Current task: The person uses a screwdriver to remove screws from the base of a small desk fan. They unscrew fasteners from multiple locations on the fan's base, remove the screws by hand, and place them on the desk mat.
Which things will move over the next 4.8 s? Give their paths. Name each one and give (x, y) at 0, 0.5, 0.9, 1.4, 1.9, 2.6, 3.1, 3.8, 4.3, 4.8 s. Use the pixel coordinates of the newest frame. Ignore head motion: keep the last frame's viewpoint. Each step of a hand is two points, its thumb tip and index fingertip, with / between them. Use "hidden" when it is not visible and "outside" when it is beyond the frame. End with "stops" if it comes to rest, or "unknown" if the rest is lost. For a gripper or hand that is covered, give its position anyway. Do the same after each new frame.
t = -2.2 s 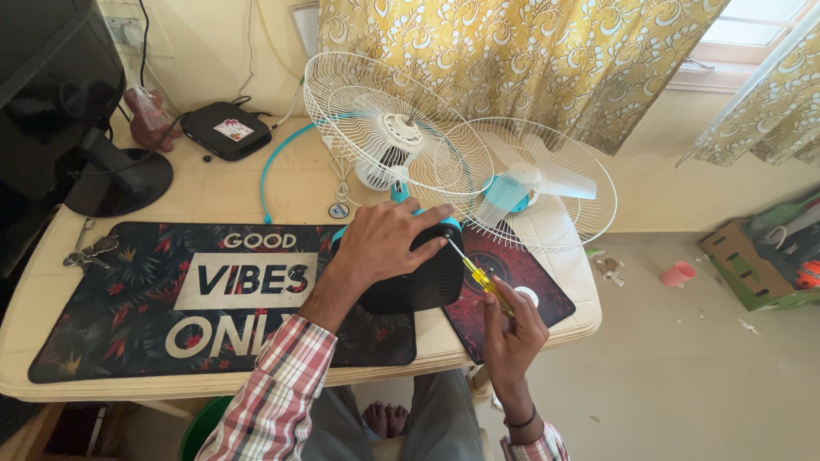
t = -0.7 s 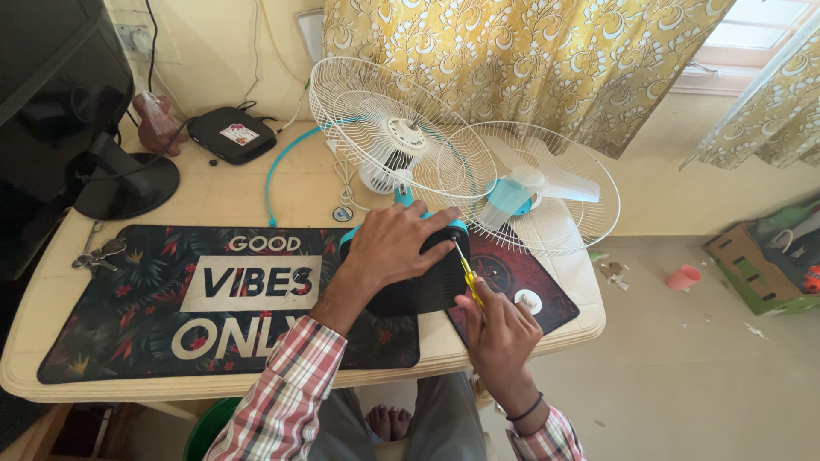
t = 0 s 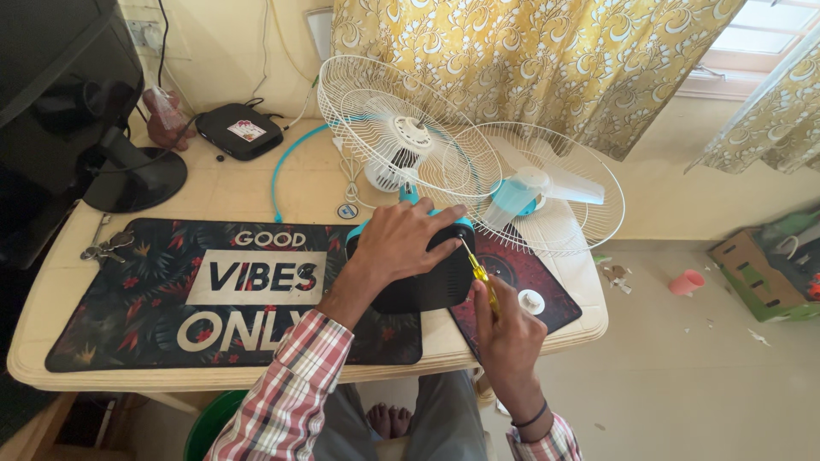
yellow-handled screwdriver: (479, 271) (488, 273) (477, 273) (477, 273) (477, 272) (479, 269) (488, 272) (494, 292) (496, 291) (492, 273)
left hand: (459, 245)/(461, 207) (458, 247)/(463, 207) (460, 244)/(460, 208) (460, 245)/(461, 208) (461, 252)/(461, 207) (456, 262)/(471, 215) (462, 266)/(484, 240) (477, 288)/(492, 274) (478, 288)/(496, 273) (451, 254)/(451, 207)
right hand: (477, 287)/(489, 278) (491, 283)/(499, 276) (469, 288)/(482, 280) (476, 298)/(489, 281) (473, 291)/(493, 304) (474, 284)/(495, 305) (490, 281)/(496, 276) (484, 291)/(495, 281) (503, 318)/(499, 302) (502, 304)/(514, 290)

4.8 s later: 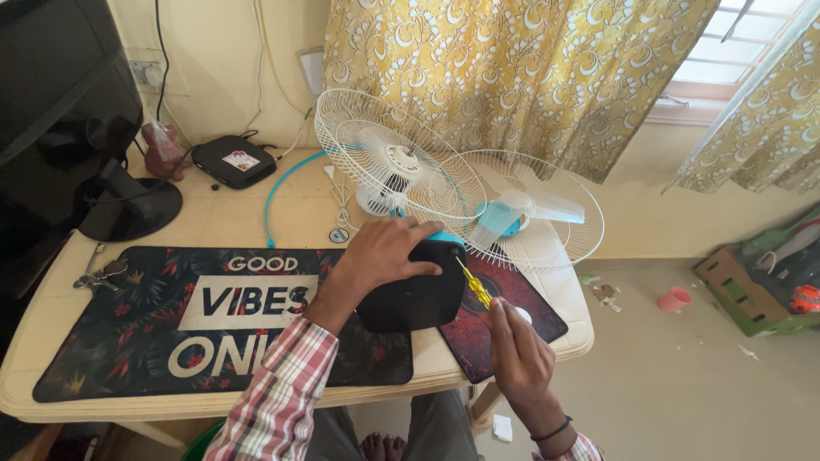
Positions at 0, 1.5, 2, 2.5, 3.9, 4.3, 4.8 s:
left hand: (437, 270)/(435, 225) (445, 257)/(429, 224) stops
right hand: (486, 315)/(497, 301) (472, 296)/(488, 278) (469, 293)/(482, 287) (470, 304)/(481, 281) (472, 313)/(476, 287) (453, 310)/(478, 288) (459, 304)/(488, 315)

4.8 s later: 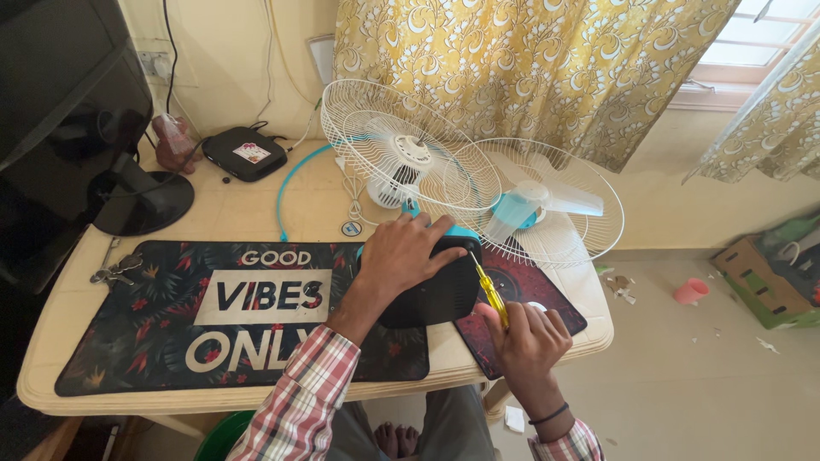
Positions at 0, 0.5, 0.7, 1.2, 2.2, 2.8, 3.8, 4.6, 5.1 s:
right hand: (477, 304)/(507, 316) (485, 303)/(519, 270) (490, 304)/(506, 277) (485, 301)/(499, 286) (494, 297)/(504, 284) (490, 301)/(504, 291) (483, 298)/(499, 287) (482, 298)/(493, 285) (487, 293)/(501, 281)

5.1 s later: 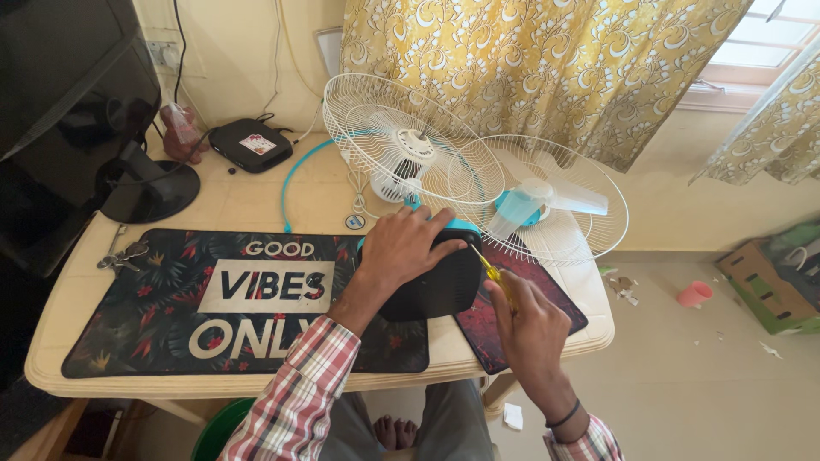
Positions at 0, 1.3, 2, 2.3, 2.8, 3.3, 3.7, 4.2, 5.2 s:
right hand: (488, 286)/(501, 274) (494, 275)/(498, 270) (496, 291)/(501, 277) (497, 292)/(498, 268) (487, 277)/(494, 272) (488, 268)/(497, 279) (492, 269)/(499, 279) (486, 278)/(494, 269) (481, 267)/(492, 277)

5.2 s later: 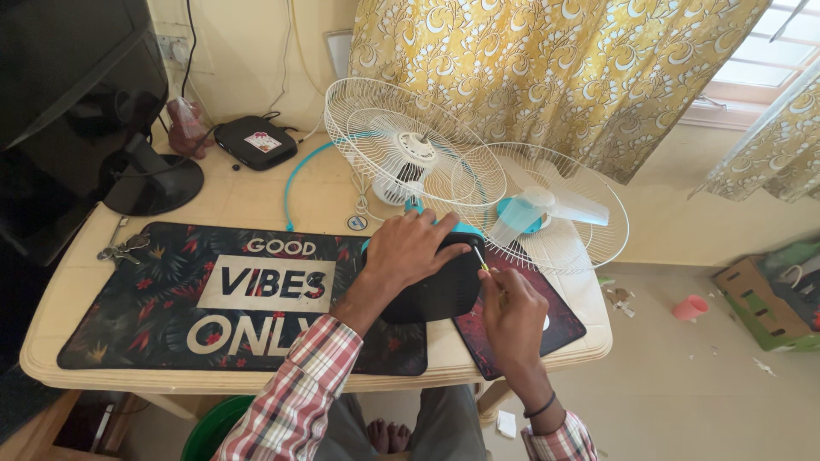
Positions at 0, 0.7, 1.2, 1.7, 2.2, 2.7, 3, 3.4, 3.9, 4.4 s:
yellow-handled screwdriver: (487, 270) (490, 283) (520, 311) (504, 304) hidden hidden hidden (488, 309) stops
left hand: (467, 251)/(450, 217) (468, 250)/(452, 218) (468, 252)/(450, 216) (458, 237)/(445, 215) (418, 262)/(413, 223) (409, 276)/(402, 229) (357, 269)/(355, 245) (288, 289)/(288, 274) (302, 286)/(296, 273) (309, 283)/(304, 281)
right hand: (484, 272)/(494, 282) (495, 289)/(490, 293) (515, 321)/(519, 302) (505, 312)/(516, 291) (490, 299)/(500, 283) (495, 297)/(502, 286) (491, 301)/(497, 284) (499, 294)/(502, 289) (459, 318)/(459, 319) (346, 310)/(344, 304)

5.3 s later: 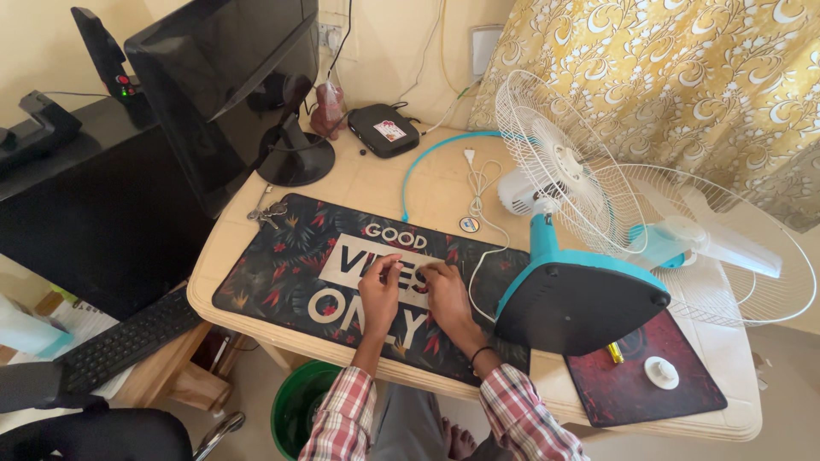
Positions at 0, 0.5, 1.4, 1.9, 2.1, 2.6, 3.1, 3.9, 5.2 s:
small metal screw: hidden (407, 264) (421, 271) (424, 270) (423, 270) (424, 271) (425, 272) hidden hidden
left hand: (400, 263)/(400, 255) (409, 267)/(405, 255) (420, 275)/(420, 268) stops

